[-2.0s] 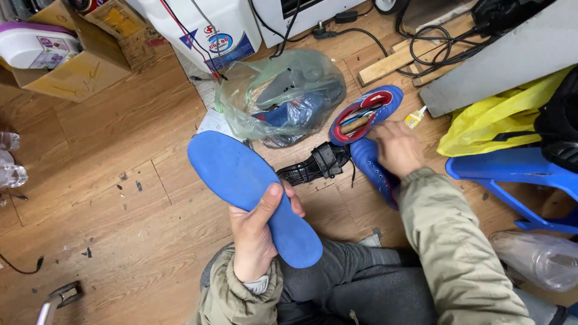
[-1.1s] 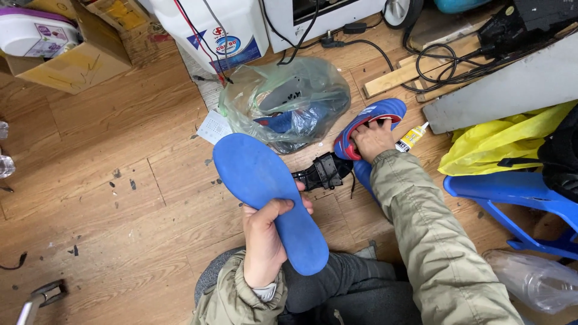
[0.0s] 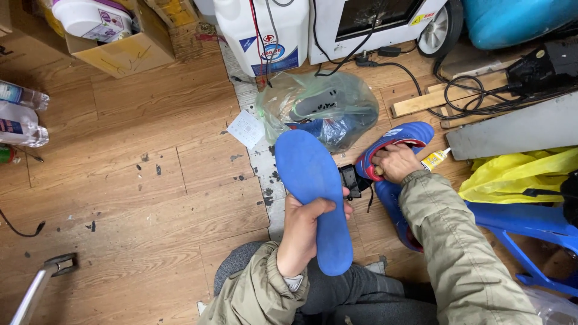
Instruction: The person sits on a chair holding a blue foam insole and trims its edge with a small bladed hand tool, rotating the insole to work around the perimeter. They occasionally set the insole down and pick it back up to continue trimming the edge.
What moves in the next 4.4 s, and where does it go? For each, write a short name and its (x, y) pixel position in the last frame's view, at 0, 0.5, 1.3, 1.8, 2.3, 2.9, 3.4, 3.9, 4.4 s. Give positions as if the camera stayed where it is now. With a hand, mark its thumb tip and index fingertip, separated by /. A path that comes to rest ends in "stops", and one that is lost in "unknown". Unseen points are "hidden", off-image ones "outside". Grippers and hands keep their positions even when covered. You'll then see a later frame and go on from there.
blue foam insole: (318, 199) (318, 199) (333, 203) (363, 234) (388, 249) (398, 255) (400, 260) (395, 260) (387, 251)
blue shoe with red lining, filled with tools: (394, 146) (393, 152) (391, 138) (408, 150) stops
reddish-brown sandpaper strip: hidden hidden hidden (444, 203) (436, 255) (436, 244) (424, 252) (441, 229) (458, 239)
left hand: (330, 204)/(340, 186) (330, 206)/(338, 187) (324, 193)/(355, 190) (339, 209)/(392, 230) (385, 214)/(408, 261) (390, 227)/(419, 264) (395, 232)/(416, 262) (393, 232)/(412, 266) (374, 221)/(400, 256)
right hand: (379, 168)/(374, 160) (381, 169)/(375, 154) (391, 155)/(388, 150) (438, 205)/(448, 192) (454, 264)/(447, 254) (436, 259)/(434, 249) (424, 272)/(421, 258) (447, 237)/(446, 232) (472, 246)/(470, 238)

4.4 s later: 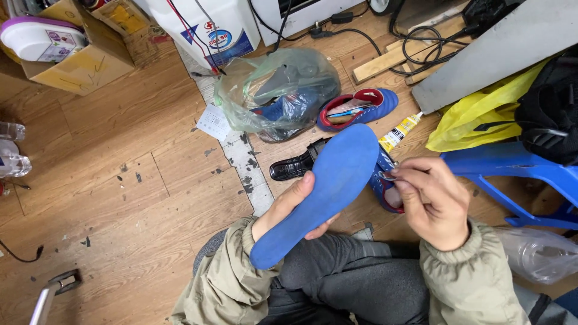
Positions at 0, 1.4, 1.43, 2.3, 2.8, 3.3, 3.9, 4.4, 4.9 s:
blue foam insole: (323, 197) (329, 199) (329, 202) (329, 201) (327, 201) (333, 202) (338, 206) (346, 210) (351, 213)
reddish-brown sandpaper strip: (392, 176) (352, 205) (367, 188) (418, 161) (339, 201) (335, 207) (355, 177) (366, 183) (357, 204)
left hand: (304, 171)/(339, 201) (311, 182)/(341, 209) (312, 182)/(341, 210) (312, 189)/(339, 214) (314, 185)/(340, 215) (320, 186)/(345, 212) (324, 193)/(352, 211) (331, 199)/(357, 226) (332, 204)/(356, 229)
right hand: (405, 180)/(401, 173) (356, 215)/(349, 207) (365, 204)/(360, 195) (411, 165)/(419, 153) (353, 212)/(345, 199) (350, 210)/(345, 198) (355, 194)/(351, 181) (365, 198)/(362, 185) (368, 211)/(362, 197)

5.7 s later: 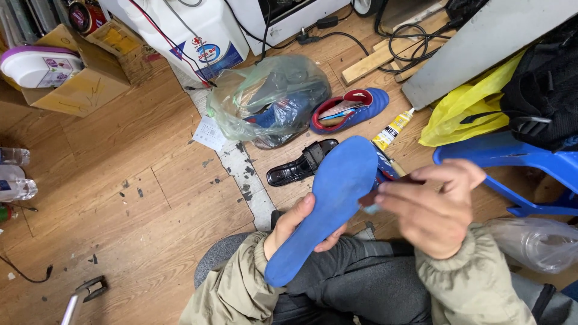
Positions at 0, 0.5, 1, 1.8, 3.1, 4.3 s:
blue foam insole: (329, 208) (332, 213) (334, 210) (332, 209) (312, 198) (282, 174)
reddish-brown sandpaper strip: (374, 197) (353, 206) (333, 230) (366, 195) hidden hidden
small bladed tool with wooden handle: (398, 169) (398, 169) (398, 169) (398, 169) (398, 169) (377, 138)
left hand: (307, 192)/(350, 205) (316, 198)/(353, 215) (319, 194)/(346, 215) (313, 194)/(349, 207) (310, 215)/(336, 206) (299, 172)/(306, 165)
right hand: (384, 205)/(375, 199) (369, 200)/(358, 195) (359, 224)/(349, 217) (377, 201)/(370, 192) (419, 169)/(414, 167) (381, 147)/(383, 136)

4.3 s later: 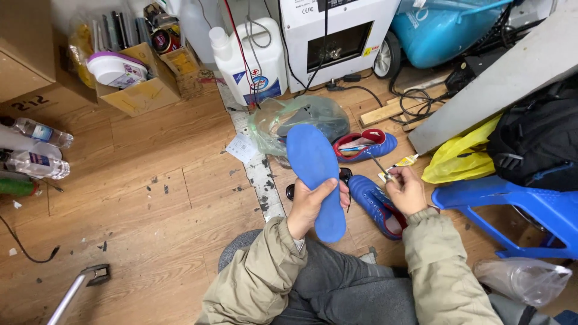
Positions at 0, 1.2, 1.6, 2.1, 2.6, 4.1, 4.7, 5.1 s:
blue foam insole: (319, 181) (334, 173) (340, 178) (343, 182) stops
small bladed tool with wooden handle: (387, 174) (373, 177) (375, 177) (374, 174) (370, 176) (368, 177) (365, 179) (370, 175)
left hand: (333, 180)/(338, 176) (351, 175)/(360, 168) (356, 193)/(361, 162) (354, 199)/(363, 162) (355, 200)/(366, 163) (351, 200)/(362, 167) stops
right hand: (390, 180)/(392, 172) (370, 190)/(373, 178) (370, 193)/(372, 183) (371, 190)/(374, 181) (374, 199)/(372, 183) (370, 196)/(369, 182) (368, 196)/(368, 185) (368, 189)/(369, 182)

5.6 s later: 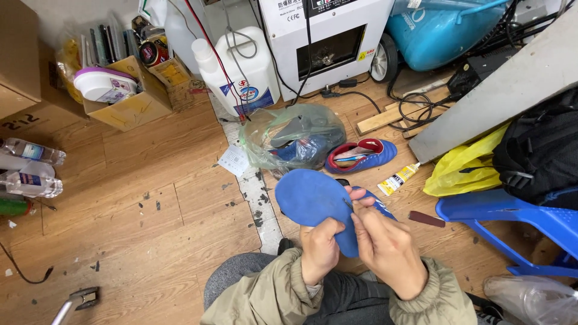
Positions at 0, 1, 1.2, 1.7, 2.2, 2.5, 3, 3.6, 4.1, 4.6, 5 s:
blue foam insole: (323, 206) (323, 208) (322, 207) (321, 206) (324, 204) (326, 204) (327, 205) (330, 204) (330, 207) (335, 205) (338, 205)
small bladed tool with wooden handle: (351, 208) (351, 205) (349, 208) (349, 209) (354, 203) (356, 203) (358, 204) (359, 203) (361, 208) (363, 210) (374, 199)
left hand: (338, 228)/(349, 189) (337, 225)/(344, 189) (338, 229)/(345, 189) (336, 228)/(347, 188) (339, 227)/(348, 189) (341, 227)/(349, 189) (344, 229)/(353, 187) (345, 226)/(354, 190) (343, 229)/(355, 190) (342, 229)/(361, 191) (346, 232)/(364, 192)
right hand: (356, 217)/(357, 210) (354, 216)/(355, 207) (354, 217)/(355, 208) (355, 219)/(354, 212) (358, 215)/(359, 208) (358, 216)/(360, 213) (361, 216)/(365, 212) (361, 216)/(364, 214) (367, 219)/(366, 212) (383, 224)/(371, 208) (397, 214)/(384, 198)

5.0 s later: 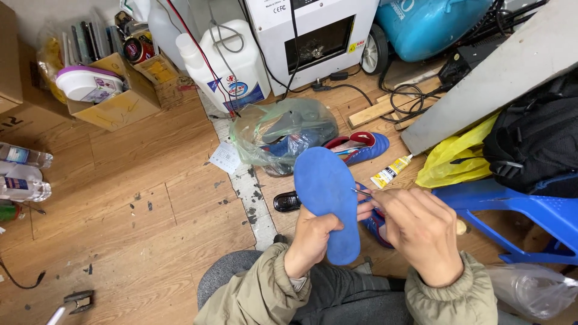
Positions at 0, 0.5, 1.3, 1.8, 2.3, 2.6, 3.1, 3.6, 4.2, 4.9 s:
blue foam insole: (331, 200) (329, 201) (331, 202) (331, 202) (334, 206) (337, 206) (338, 207) (325, 197) (322, 197) (343, 203)
small bladed tool with wooden handle: (366, 193) (367, 195) (358, 209) (356, 208) (362, 206) (365, 201) (366, 198) (377, 192) (365, 194) (370, 193)
left hand: (338, 227)/(356, 186) (337, 228)/(356, 186) (337, 227)/(357, 185) (335, 226)/(357, 186) (338, 229)/(360, 191) (339, 230)/(365, 193) (339, 230)/(365, 198) (345, 198)/(352, 196) (347, 210)/(350, 198) (339, 202)/(343, 189)
right hand: (388, 207)/(375, 192) (390, 210)/(375, 197) (387, 218)/(367, 199) (383, 215)/(368, 203) (390, 210)/(372, 198) (392, 211)/(376, 198) (394, 207)/(379, 196) (380, 200)/(380, 189) (369, 205)/(366, 191) (377, 200)/(376, 190)

